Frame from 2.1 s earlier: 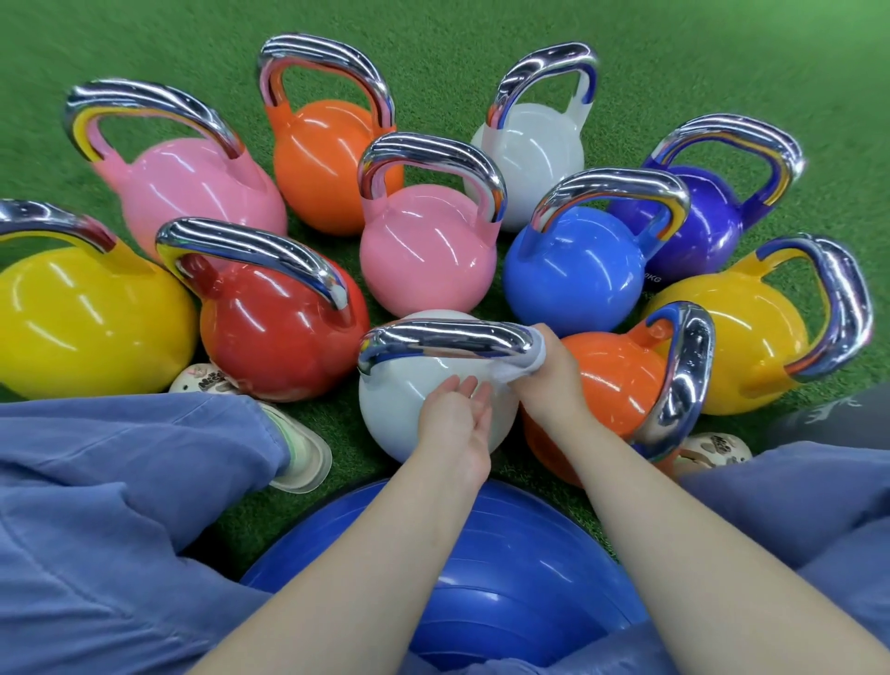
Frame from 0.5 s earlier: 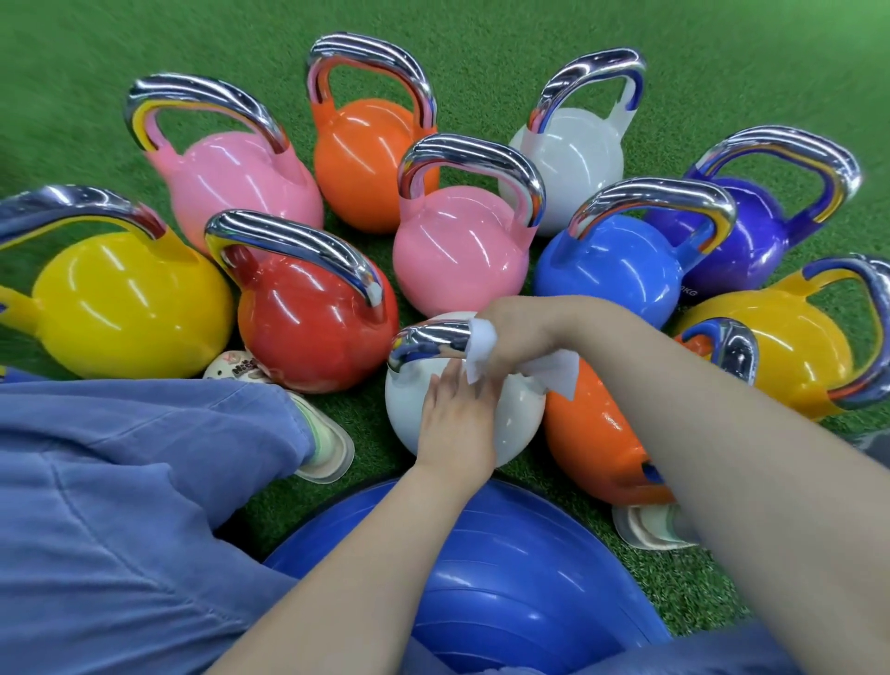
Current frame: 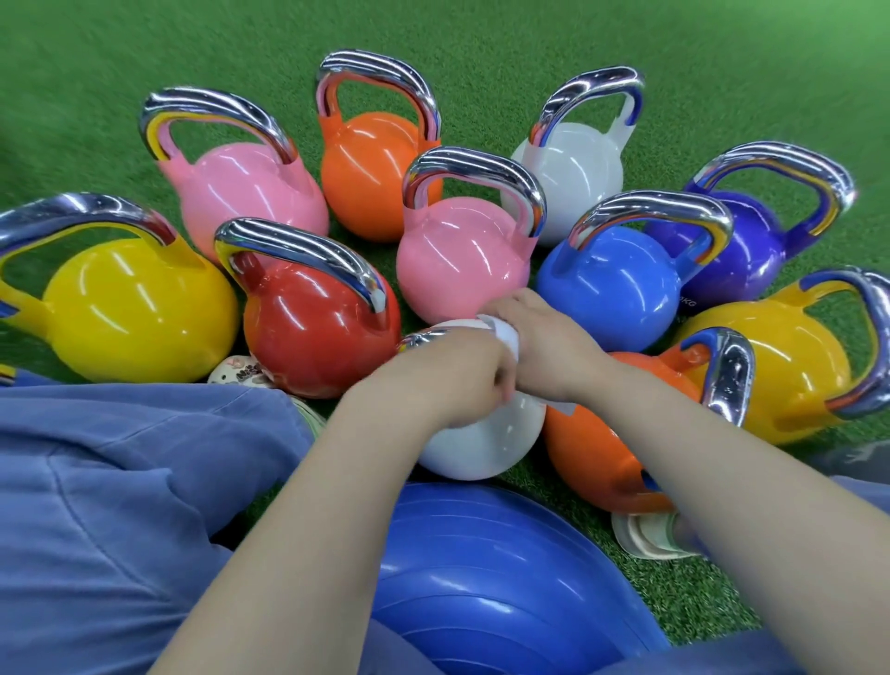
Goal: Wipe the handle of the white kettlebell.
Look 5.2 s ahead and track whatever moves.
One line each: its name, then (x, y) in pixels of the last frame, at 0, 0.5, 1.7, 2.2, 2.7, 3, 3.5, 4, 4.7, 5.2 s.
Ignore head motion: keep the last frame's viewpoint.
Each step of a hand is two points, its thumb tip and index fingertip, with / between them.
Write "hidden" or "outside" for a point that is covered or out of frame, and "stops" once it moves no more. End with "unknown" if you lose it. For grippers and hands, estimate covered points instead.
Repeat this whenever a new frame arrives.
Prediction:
white wet wipe: (503, 341) (541, 356) (575, 384) (568, 378) (512, 352) (461, 346) (406, 355) (417, 347) (403, 364) (403, 368)
left hand: (493, 376)/(510, 388) (514, 366)/(534, 329) (563, 376)/(552, 357) (555, 390)/(542, 382) (452, 375)/(488, 344) (443, 347)/(441, 346) (445, 343)/(422, 345) (436, 344)/(435, 342) (447, 358)/(428, 345) (437, 380)/(416, 350)
right hand: (486, 364)/(474, 320) (508, 372)/(520, 314) (586, 416)/(571, 334) (587, 382)/(571, 319) (571, 321)/(535, 292) (532, 292)/(507, 283) (508, 299)/(489, 324) (517, 298)/(493, 324) (450, 434)/(424, 417) (423, 420)/(422, 375)

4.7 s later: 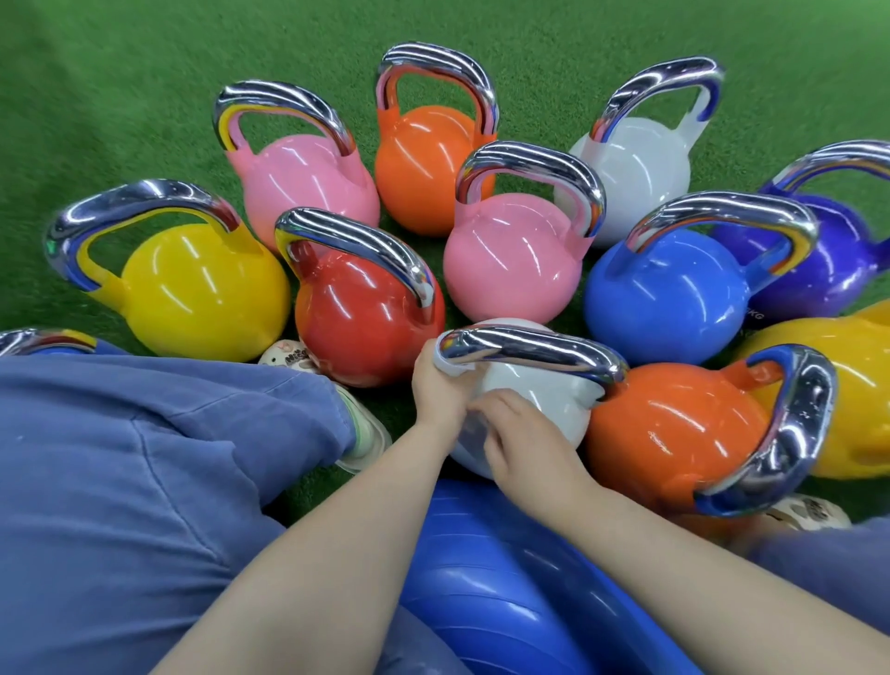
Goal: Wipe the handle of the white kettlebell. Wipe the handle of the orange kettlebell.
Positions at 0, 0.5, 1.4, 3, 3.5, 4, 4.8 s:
white wet wipe: (446, 359) (446, 364) (444, 357) hidden hidden (834, 390) (790, 431)
left hand: (491, 357)/(473, 343) (479, 378)/(460, 347) (461, 371)/(458, 342) unknown
right hand: (491, 435)/(465, 415) (464, 418)/(466, 372) (457, 367)/(441, 349) (616, 435)/(611, 406) (725, 345)/(663, 343) (874, 360)/(845, 356) outside

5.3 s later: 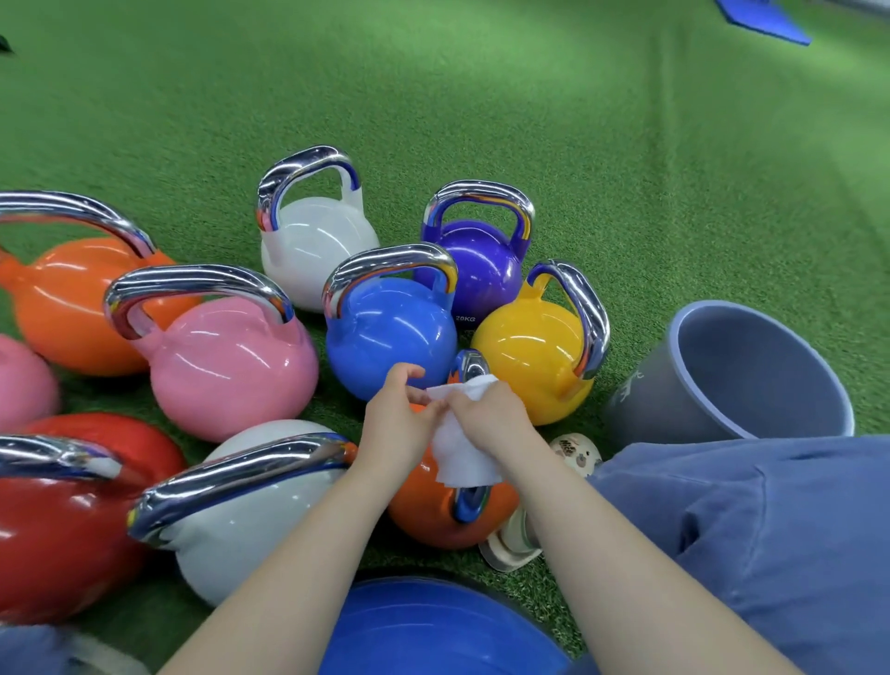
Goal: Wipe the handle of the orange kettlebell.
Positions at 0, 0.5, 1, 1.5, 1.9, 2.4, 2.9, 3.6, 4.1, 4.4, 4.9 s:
white wet wipe: (463, 434) (470, 399) (462, 408) (466, 454) (463, 416) (471, 454) (464, 499) (474, 453) (480, 462) (476, 514) (465, 508)
left hand: (447, 393)/(427, 370) (426, 351)/(424, 336) (405, 358)/(405, 344) (432, 405)/(437, 381) (418, 396)/(423, 374) (425, 412)/(435, 393) (449, 527)/(453, 525) (494, 470)/(477, 435) (502, 456)/(483, 448) (481, 507)/(465, 460) (466, 527)/(440, 507)
right hand: (454, 389)/(473, 391) (465, 350)/(463, 359) (460, 379)/(467, 378) (454, 434)/(467, 433) (454, 375)/(459, 378) (447, 428)/(459, 437) (431, 482)/(457, 471) (504, 388)/(463, 419) (518, 460)/(480, 485) (504, 483)/(465, 503) (511, 488)/(471, 503)

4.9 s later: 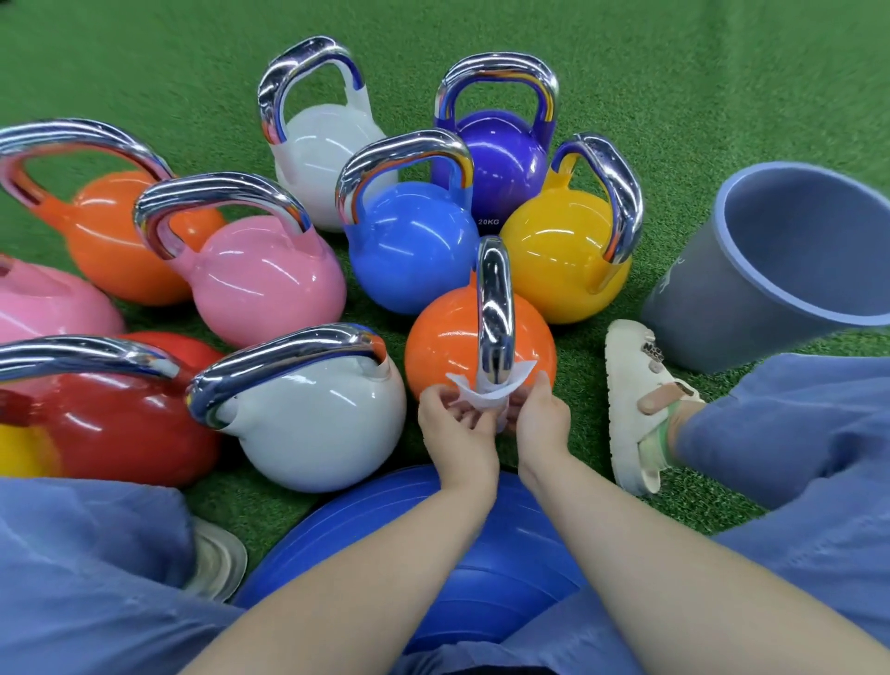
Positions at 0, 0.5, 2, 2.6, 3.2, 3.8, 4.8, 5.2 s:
white wet wipe: (491, 391) (487, 406) (495, 394) (489, 398) (494, 391) (487, 381) (496, 335) (500, 320)
left hand: (493, 407)/(466, 389) (504, 422)/(513, 405) (503, 403)/(501, 377) (507, 407)/(483, 387) (490, 407)/(493, 392) (478, 423)/(487, 415) (469, 330)/(483, 356) (500, 311)/(506, 309)
right hand: (536, 372)/(497, 387) (516, 399)/(485, 407) (533, 328)/(507, 351) (526, 334)/(506, 375) (532, 377)/(514, 423) (540, 357)/(503, 392) (519, 345)/(523, 380) (526, 314)/(519, 352)

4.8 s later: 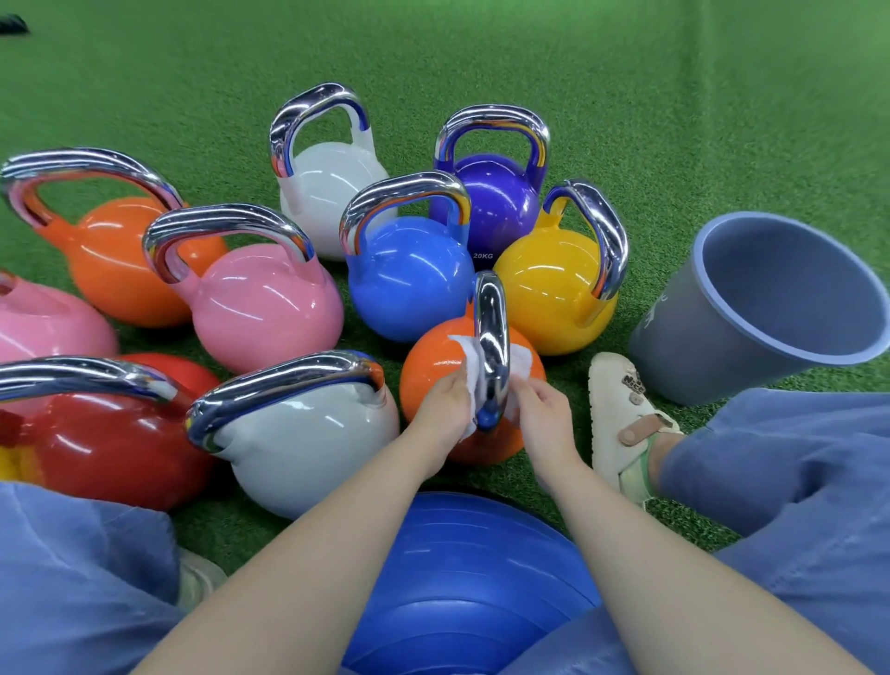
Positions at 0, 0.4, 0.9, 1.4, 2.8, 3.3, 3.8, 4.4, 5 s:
white wet wipe: (492, 365) (496, 351) (499, 353) (493, 323) (488, 337) (484, 307) (481, 285) (480, 346) (478, 294)
left hand: (466, 359)/(480, 385) (497, 342)/(502, 340) (511, 354)/(496, 357) (514, 316)/(489, 337) (457, 371)/(489, 364) (468, 284)/(491, 298) (478, 282)/(505, 306) (461, 296)/(479, 355) (438, 284)/(457, 310)
right hand: (514, 375)/(518, 409) (522, 345)/(515, 381) (548, 350)/(525, 357) (580, 335)/(562, 332) (469, 336)/(502, 318) (477, 292)/(493, 311) (473, 268)/(498, 288) (478, 337)/(500, 336) (468, 280)/(474, 293)

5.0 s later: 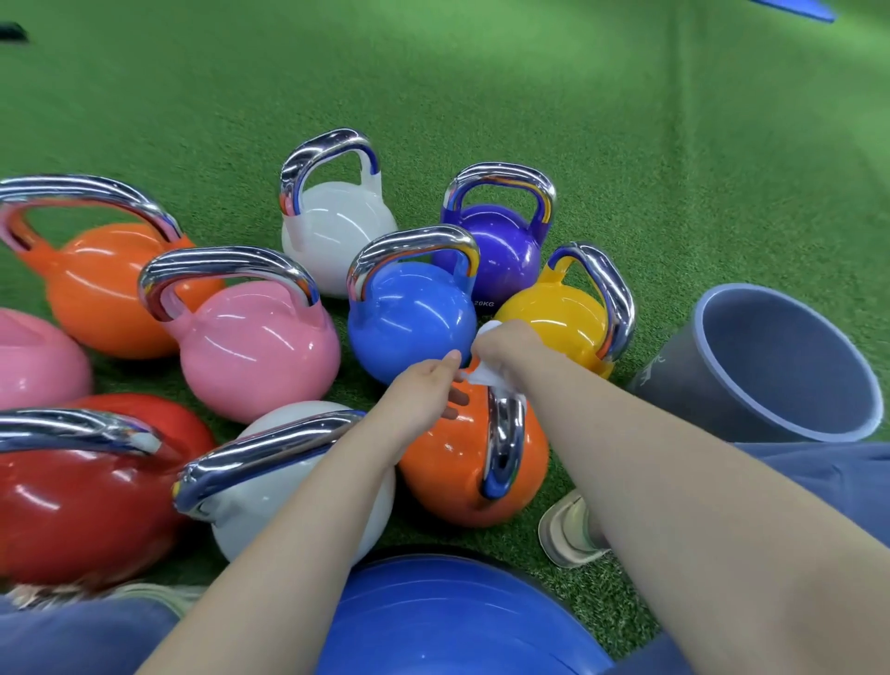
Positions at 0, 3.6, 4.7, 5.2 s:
white wet wipe: (488, 353) (578, 439) (551, 437) (550, 427)
left hand: (452, 346)/(469, 372) (478, 386)/(533, 343) (472, 477)/(497, 403) (487, 486)/(497, 396)
right hand: (478, 339)/(483, 352) (564, 407)/(561, 423) (515, 424)/(521, 418) (528, 406)/(540, 409)

